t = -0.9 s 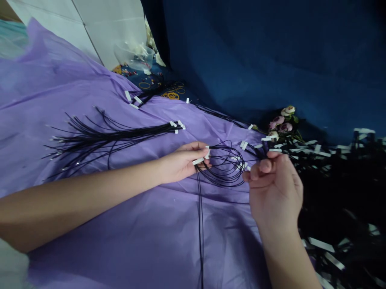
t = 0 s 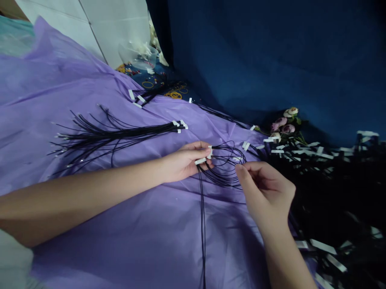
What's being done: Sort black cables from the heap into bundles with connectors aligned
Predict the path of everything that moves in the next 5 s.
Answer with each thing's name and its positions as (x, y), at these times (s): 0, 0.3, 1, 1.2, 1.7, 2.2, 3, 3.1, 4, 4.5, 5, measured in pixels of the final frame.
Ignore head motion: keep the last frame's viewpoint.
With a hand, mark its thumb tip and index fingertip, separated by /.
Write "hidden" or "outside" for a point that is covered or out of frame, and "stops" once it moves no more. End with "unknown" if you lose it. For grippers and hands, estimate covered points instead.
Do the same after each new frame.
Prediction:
black multi-wire cable with white connectors: (228, 165) (227, 166) (227, 166) (227, 166) (227, 164) (227, 164) (225, 164) (223, 163) (225, 158) (224, 163) (225, 155)
left hand: (213, 152)/(211, 151) (213, 152)/(211, 151) (214, 153)/(211, 150) (213, 153)/(210, 150) (213, 153)/(210, 149) (212, 153)/(210, 150) (213, 154)/(211, 151) (214, 155)/(211, 152) (216, 158)/(212, 156) (213, 152)/(209, 151) (208, 146)/(205, 144)
right hand: (239, 166)/(239, 174) (235, 169)/(236, 173) (238, 165)/(237, 173) (239, 165)/(238, 173) (237, 166)/(235, 174) (237, 167)/(236, 175) (230, 167)/(231, 176) (228, 168)/(228, 169) (220, 169)/(219, 170) (231, 170)/(231, 165) (210, 184)/(204, 187)

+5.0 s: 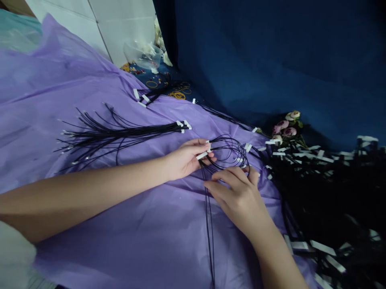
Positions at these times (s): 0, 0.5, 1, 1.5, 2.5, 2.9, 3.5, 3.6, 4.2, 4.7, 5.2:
black multi-wire cable with white connectors: (229, 156) (229, 154) (229, 158) (230, 160) (227, 163) (227, 163) (230, 162) (230, 162) (231, 163) (234, 154) (230, 159)
left hand: (212, 147)/(209, 144) (212, 147)/(209, 145) (210, 147)/(209, 144) (212, 147)/(209, 145) (214, 150)/(212, 147) (215, 152)/(214, 149) (222, 161)/(221, 159) (222, 162)/(221, 160) (223, 162)/(220, 160) (219, 153)/(214, 153) (216, 150)/(209, 149)
right hand: (213, 184)/(208, 187) (220, 176)/(216, 176) (280, 156)/(276, 155) (256, 164)/(255, 165) (233, 172)/(231, 174) (233, 172)/(230, 169) (222, 174)/(220, 174) (222, 174)/(220, 177) (222, 173)/(218, 174) (217, 172)/(214, 161) (202, 186)/(202, 187)

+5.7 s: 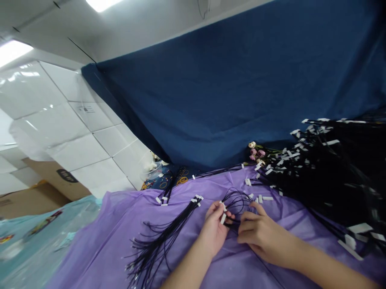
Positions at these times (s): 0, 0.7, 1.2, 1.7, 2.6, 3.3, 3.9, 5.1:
black multi-wire cable with white connectors: (236, 206) (247, 212) (249, 213) (246, 221) (249, 220) (249, 224) (249, 225) (249, 227)
left hand: (226, 203)/(223, 205) (230, 204)/(226, 206) (231, 204)/(228, 205) (235, 208)/(231, 207) (236, 208)/(230, 205) (237, 209)/(233, 206) (238, 211)/(233, 207) (244, 217)/(235, 209)
right hand: (246, 239)/(247, 249) (268, 180)/(263, 182) (254, 197)/(248, 195) (245, 215)/(241, 216) (248, 204)/(248, 208) (245, 210)/(243, 213) (244, 213)/(242, 216) (245, 211)/(248, 220)

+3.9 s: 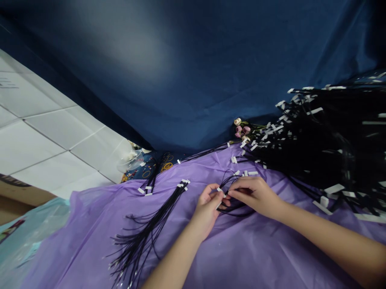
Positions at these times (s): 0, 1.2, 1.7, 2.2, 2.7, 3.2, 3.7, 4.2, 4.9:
right hand: (230, 193)/(228, 196) (232, 191)/(234, 199) (230, 190)/(236, 200) (232, 195)/(229, 199) (232, 195)/(227, 200) (231, 193)/(227, 199) (232, 195)/(228, 199) (235, 195)/(231, 195) (234, 193)/(233, 197)

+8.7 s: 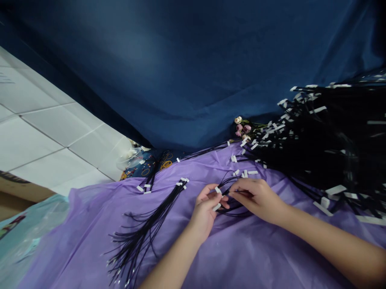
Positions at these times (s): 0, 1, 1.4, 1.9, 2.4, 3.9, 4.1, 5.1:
black multi-wire cable with white connectors: (234, 205) (233, 207) (234, 208) (233, 208) (234, 208) (226, 189) (225, 188) (243, 185)
left hand: (223, 194)/(218, 187) (224, 193)/(220, 190) (225, 193)/(222, 190) (225, 194)/(221, 189) (225, 193)/(221, 188) (205, 187)/(202, 185) (204, 187)/(200, 184) (199, 187)/(198, 185)
right hand: (233, 193)/(230, 197) (234, 196)/(228, 200) (235, 196)/(230, 199) (235, 198)/(229, 199) (235, 197)/(228, 199) (228, 186)/(229, 172) (225, 189)/(227, 181) (244, 181)/(250, 208)

